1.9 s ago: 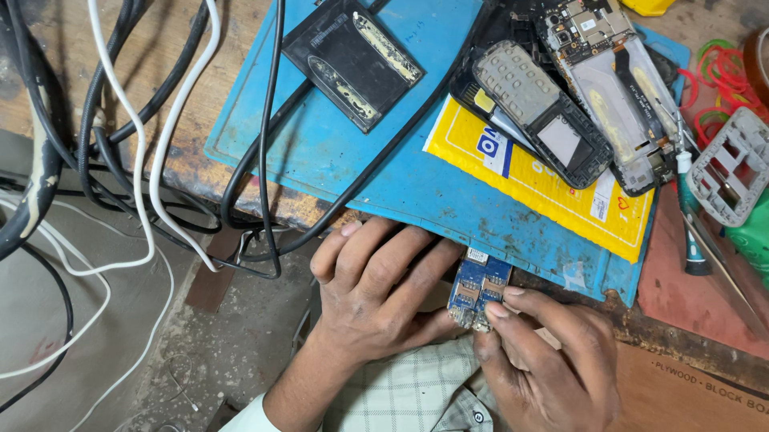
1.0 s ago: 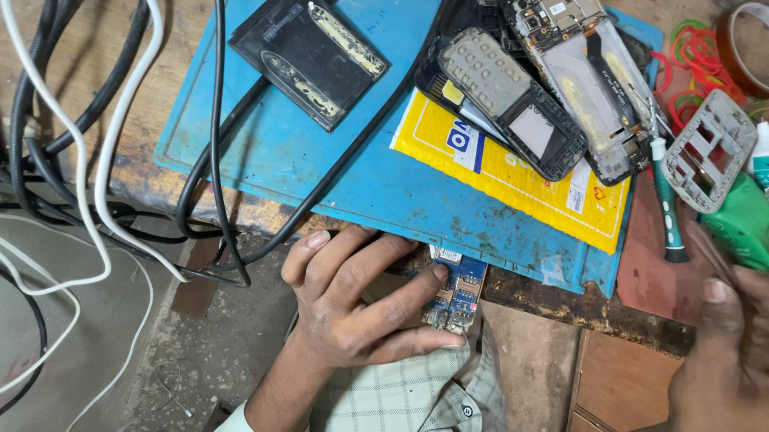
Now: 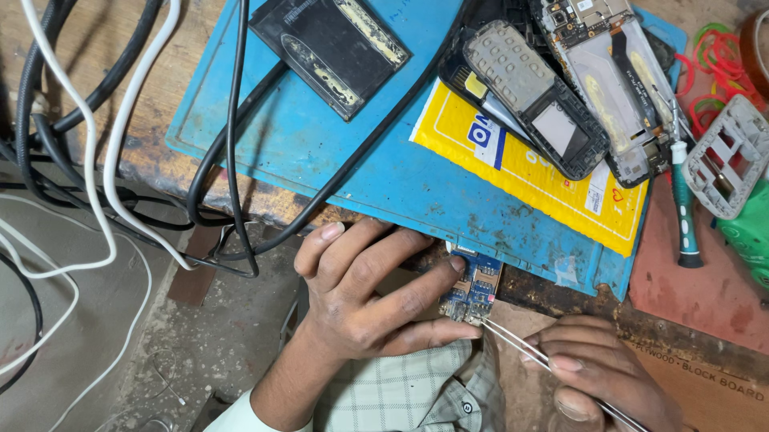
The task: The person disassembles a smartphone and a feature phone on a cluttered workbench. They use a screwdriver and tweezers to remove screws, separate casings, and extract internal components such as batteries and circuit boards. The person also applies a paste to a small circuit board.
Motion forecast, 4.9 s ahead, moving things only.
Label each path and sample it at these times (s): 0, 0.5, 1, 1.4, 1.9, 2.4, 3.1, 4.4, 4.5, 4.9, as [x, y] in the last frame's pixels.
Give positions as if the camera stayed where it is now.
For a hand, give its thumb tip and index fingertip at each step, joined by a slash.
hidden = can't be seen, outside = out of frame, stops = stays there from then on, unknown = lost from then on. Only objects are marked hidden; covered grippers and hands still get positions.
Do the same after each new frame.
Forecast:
metal tweezers: [562, 372] [567, 377] [558, 405] [603, 412] [711, 378] [756, 425] hidden outside outside outside
left hand: [480, 337]/[453, 267] [478, 338]/[451, 266] [486, 374]/[484, 364] outside/[420, 408] outside/[174, 369] [298, 327]/[255, 329] [383, 305]/[362, 296] outside/[423, 372] outside/[416, 372] outside/[419, 400]
right hand: [565, 391]/[563, 356] [563, 381]/[561, 353] [565, 417]/[570, 392] [642, 406]/[618, 378] [723, 392]/[691, 354] [722, 395]/[696, 356] [691, 232]/[738, 188] outside/[563, 411] outside outside

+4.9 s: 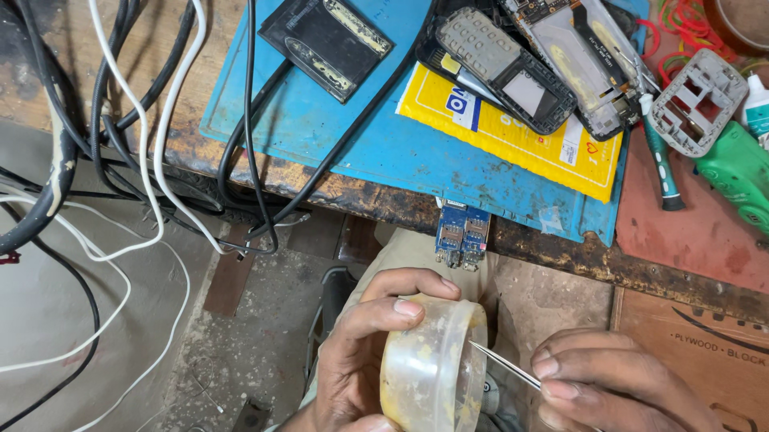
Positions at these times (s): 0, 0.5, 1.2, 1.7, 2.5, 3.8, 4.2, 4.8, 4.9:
metal tweezers: [535, 383] [535, 374] [503, 381] [527, 392] [512, 372] [650, 386] [614, 380] [565, 310] [565, 304]
translucent plastic tub of yellow paste: [434, 366] [436, 368] [416, 364] [416, 364] [421, 362] hidden outside outside outside
left hand: [386, 411]/[411, 303] [394, 415]/[417, 307] [365, 407]/[405, 297] [364, 409]/[405, 301] [371, 404]/[405, 303] unknown
right hand: [552, 415]/[562, 378] [531, 404]/[544, 372] [500, 420]/[503, 401] [539, 417]/[553, 386] [521, 404]/[524, 371] [625, 400]/[660, 387] [618, 387]/[612, 365] [594, 333]/[597, 305] [590, 322]/[596, 299]

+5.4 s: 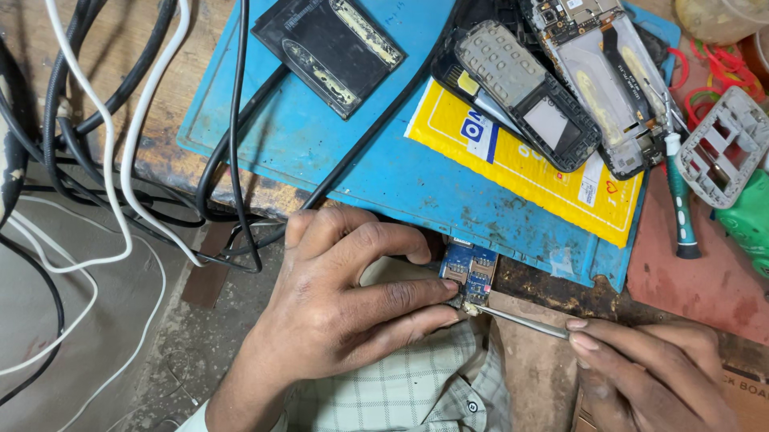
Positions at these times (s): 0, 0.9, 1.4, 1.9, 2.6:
metal tweezers: [560, 332] [569, 343] [608, 349] [572, 336] [568, 340]
left hand: [445, 325]/[443, 289] [446, 330]/[444, 291] [390, 327]/[373, 286] [440, 325]/[439, 293] [438, 326]/[438, 297]
right hand: [579, 358]/[581, 337] [589, 361]/[595, 345] [608, 357]/[618, 346] [577, 346]/[591, 335] [582, 344]/[594, 339]

